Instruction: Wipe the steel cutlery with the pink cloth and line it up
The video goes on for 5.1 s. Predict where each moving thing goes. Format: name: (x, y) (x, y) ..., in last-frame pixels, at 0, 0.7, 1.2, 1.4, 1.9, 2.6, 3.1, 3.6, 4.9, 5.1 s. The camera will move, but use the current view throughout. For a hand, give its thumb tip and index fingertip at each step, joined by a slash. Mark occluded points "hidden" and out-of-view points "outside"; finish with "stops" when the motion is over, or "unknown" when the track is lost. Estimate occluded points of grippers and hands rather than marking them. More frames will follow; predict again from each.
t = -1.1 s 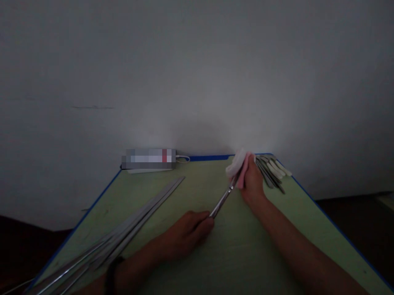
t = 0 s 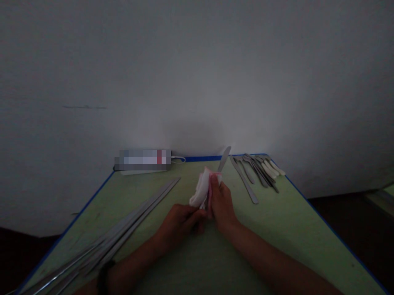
pink and white striped cloth: (203, 188) (201, 188) (199, 190) (197, 189) (199, 190) (199, 189) (196, 185) (226, 169) (231, 168) (217, 176)
steel table knife: (218, 173) (217, 175) (211, 176) (212, 176) (212, 177) (210, 178) (207, 177) (217, 196) (217, 197) (208, 202)
left hand: (205, 210)/(202, 229) (201, 197)/(197, 195) (201, 201)/(194, 195) (199, 196)/(190, 189) (194, 197)/(193, 194) (199, 199)/(194, 210) (200, 201)/(200, 216) (209, 219)/(201, 235) (204, 219)/(204, 218) (203, 216)/(202, 218)
right hand: (216, 175)/(205, 183) (211, 178)/(203, 182) (206, 181)/(199, 186) (206, 181)/(197, 186) (205, 182)/(200, 190) (205, 183)/(199, 191) (206, 179)/(204, 187) (237, 156)/(230, 161) (243, 156)/(233, 158) (227, 167)/(214, 172)

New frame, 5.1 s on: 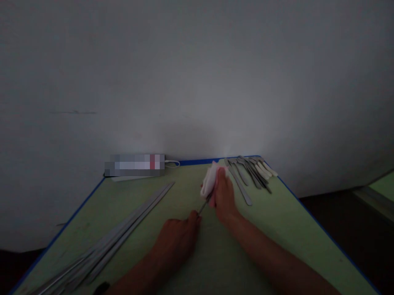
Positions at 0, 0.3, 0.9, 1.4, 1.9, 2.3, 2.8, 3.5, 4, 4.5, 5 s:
pink and white striped cloth: (211, 180) (197, 196) (191, 194) (220, 173) (192, 195) (215, 177) (210, 181) (224, 164) (221, 165) (216, 171) (218, 165)
steel table knife: (203, 206) (215, 177) (210, 178) (210, 204) (212, 174) (208, 206) (205, 204) (210, 193) (195, 188) (199, 190) (207, 190)
left hand: (198, 222)/(197, 224) (195, 223)/(200, 221) (197, 209)/(199, 223) (202, 224)/(198, 231) (197, 218)/(198, 223) (201, 223)/(198, 226) (200, 219)/(194, 239) (199, 215)/(193, 236) (192, 204)/(187, 226) (194, 207)/(189, 227) (199, 211)/(191, 232)
right hand: (221, 171)/(208, 177) (207, 186)/(200, 190) (205, 184)/(198, 189) (231, 162)/(224, 169) (202, 187)/(197, 192) (225, 165)/(219, 172) (221, 170)/(212, 178) (240, 156)/(230, 156) (234, 157)/(223, 159) (222, 169)/(220, 165) (233, 155)/(222, 150)

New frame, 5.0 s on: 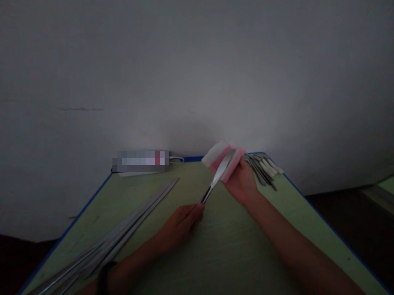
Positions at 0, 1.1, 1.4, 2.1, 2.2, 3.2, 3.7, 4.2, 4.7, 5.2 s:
pink and white striped cloth: (223, 160) (221, 165) (223, 163) (210, 190) (209, 209) (227, 218) (223, 219) stops
steel table knife: (212, 185) (215, 188) (218, 184) (211, 178) (204, 196) (190, 189) (203, 187) (230, 174) (227, 173) (232, 169)
left hand: (204, 205)/(197, 225) (205, 209)/(198, 228) (205, 215)/(209, 221) (184, 191)/(185, 204) (187, 192)/(186, 209) (170, 183)/(164, 200) (189, 190)/(191, 203) (212, 218)/(220, 211) stops
right hand: (238, 150)/(227, 146) (229, 161)/(222, 170) (228, 157)/(220, 162) (210, 180)/(211, 189) (207, 201)/(211, 210) (230, 208)/(224, 198) (221, 191)/(216, 191) (236, 178)/(235, 175) (232, 179)/(230, 179) (236, 178)/(234, 179)

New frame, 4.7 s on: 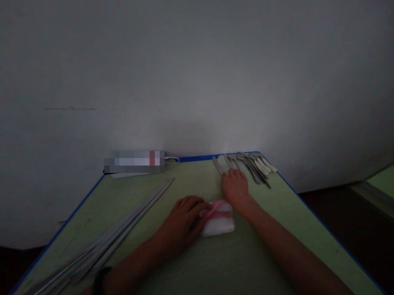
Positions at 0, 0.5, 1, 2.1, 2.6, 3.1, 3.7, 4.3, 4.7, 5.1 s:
pink and white striped cloth: (217, 218) (217, 218) (209, 215) (182, 207) (185, 207) (185, 207) (194, 187) (203, 169) (213, 168) (209, 168)
steel table knife: hidden hidden hidden (119, 213) (116, 246) (135, 252) (160, 242) (173, 207) (185, 210) (180, 200)
left hand: (206, 217)/(213, 210) (207, 217)/(214, 209) (199, 211)/(203, 203) (124, 217)/(123, 217) (132, 231)/(139, 208) (157, 233)/(151, 226) (159, 228)/(166, 221) (164, 220)/(168, 220) (189, 205)/(194, 210) (183, 198)/(188, 194)
right hand: (226, 179)/(225, 179) (231, 178)/(229, 179) (212, 190)/(210, 180) (187, 195)/(188, 192) (188, 196)/(188, 191) (190, 194)/(191, 191) (203, 177)/(208, 165) (208, 174)/(205, 170) (217, 172)/(211, 167) (217, 169)/(210, 168)

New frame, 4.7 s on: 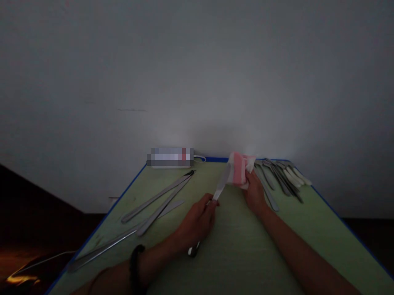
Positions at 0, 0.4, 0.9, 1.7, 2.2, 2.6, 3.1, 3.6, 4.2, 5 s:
pink and white striped cloth: (240, 170) (235, 169) (228, 178) (235, 172) (225, 183) (216, 181) (218, 194) (221, 192) (223, 195) (228, 178)
steel table knife: (211, 206) (207, 194) (218, 198) (208, 196) (206, 179) (197, 184) (199, 175) (208, 160) (201, 181) (204, 182)
left hand: (215, 201)/(219, 207) (211, 193)/(215, 191) (220, 201)/(224, 202) (212, 190)/(213, 200) (218, 196)/(211, 190) (204, 181)/(203, 186) (206, 180)/(205, 185) (219, 196)/(214, 183) (210, 188)/(209, 186) (205, 182)/(212, 176)
right hand: (244, 175)/(238, 169) (244, 172)/(235, 169) (237, 175)/(232, 180) (245, 173)/(242, 165) (233, 182)/(229, 178) (238, 179)/(233, 176) (228, 183)/(226, 185) (228, 188)/(223, 180) (231, 188)/(225, 177) (237, 172)/(236, 170)

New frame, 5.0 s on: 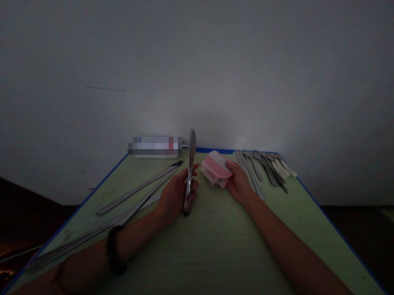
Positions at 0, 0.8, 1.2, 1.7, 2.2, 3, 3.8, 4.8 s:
pink and white striped cloth: (216, 169) (217, 171) (210, 178) (220, 170) (218, 171) (220, 175) (214, 179) (218, 177)
steel table knife: (190, 173) (202, 192) (206, 205) (215, 189) (206, 181) (212, 199) (210, 193) (212, 196)
left hand: (190, 172)/(198, 166) (208, 196)/(216, 188) (213, 210)/(219, 213) (212, 204)/(218, 203) (204, 194)/(210, 195) (208, 221)/(214, 224) (208, 212)/(213, 217) (208, 216)/(213, 220)
right hand: (226, 163)/(225, 161) (226, 164)/(220, 163) (216, 173)/(213, 169) (230, 161)/(225, 163) (229, 162)/(224, 165) (227, 162)/(223, 169) (219, 168)/(216, 172) (224, 164)/(218, 170)

